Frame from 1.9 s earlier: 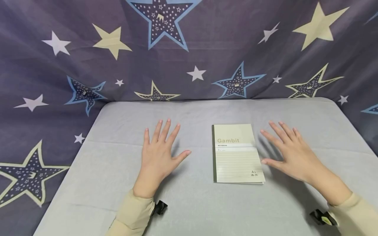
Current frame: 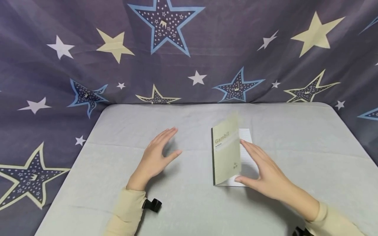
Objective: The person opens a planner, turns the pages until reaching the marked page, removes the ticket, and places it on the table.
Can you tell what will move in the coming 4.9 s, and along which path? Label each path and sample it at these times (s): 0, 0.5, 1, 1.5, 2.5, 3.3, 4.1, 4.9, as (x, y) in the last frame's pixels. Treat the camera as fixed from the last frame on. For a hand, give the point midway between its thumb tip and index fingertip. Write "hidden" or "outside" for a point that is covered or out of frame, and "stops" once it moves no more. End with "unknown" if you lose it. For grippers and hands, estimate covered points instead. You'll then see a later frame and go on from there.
pale green lined planner notebook: (232, 154) (217, 151) (213, 155) stops
left hand: (176, 140) (162, 135) (175, 151) (176, 158) unknown
right hand: (233, 159) (198, 165) (195, 174) (214, 171) (246, 170) (235, 152) (202, 161) (184, 171)

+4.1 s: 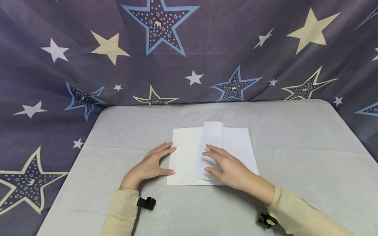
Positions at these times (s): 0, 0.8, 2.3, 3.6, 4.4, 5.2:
right hand: (200, 161) (182, 171) (242, 169) (197, 167) (207, 171) (243, 172)

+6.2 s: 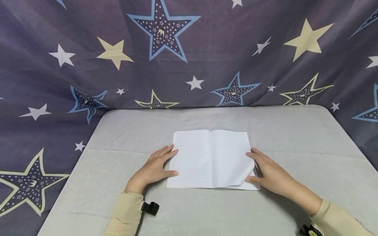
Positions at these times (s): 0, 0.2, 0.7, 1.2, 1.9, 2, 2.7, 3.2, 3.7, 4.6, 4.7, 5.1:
right hand: (242, 165) (241, 160) (215, 162) (201, 177) (208, 176) (215, 172) (246, 176) (243, 174) (239, 161) (201, 170) (201, 173) (203, 177)

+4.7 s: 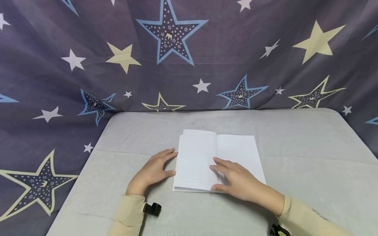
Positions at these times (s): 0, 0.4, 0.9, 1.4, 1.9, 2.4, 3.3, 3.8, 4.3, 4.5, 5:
left hand: (173, 161) (180, 159) (183, 167) (183, 167) (183, 166) (182, 166) (173, 157) (183, 164) unknown
right hand: (207, 176) (209, 181) (227, 176) (247, 177) (248, 178) (244, 160) (204, 180) (216, 181) (248, 180) (249, 181) (247, 168)

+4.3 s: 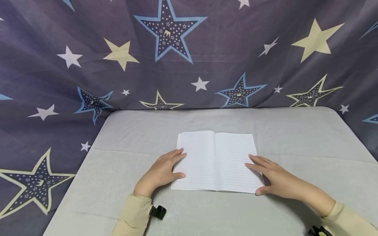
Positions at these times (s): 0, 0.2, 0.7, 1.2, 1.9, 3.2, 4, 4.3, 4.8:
right hand: (246, 178) (247, 179) (246, 166) (226, 161) (208, 184) (247, 178) (246, 174) (246, 167) (236, 154)

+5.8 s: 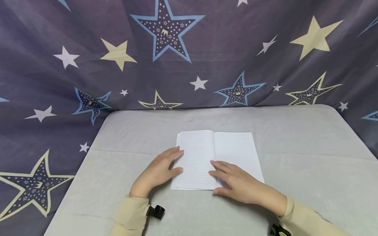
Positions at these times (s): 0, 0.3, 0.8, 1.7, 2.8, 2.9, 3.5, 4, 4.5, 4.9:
right hand: (208, 181) (222, 174) (249, 176) (246, 169) (207, 178) (208, 180) (218, 183) (247, 175) (246, 174) (244, 167)

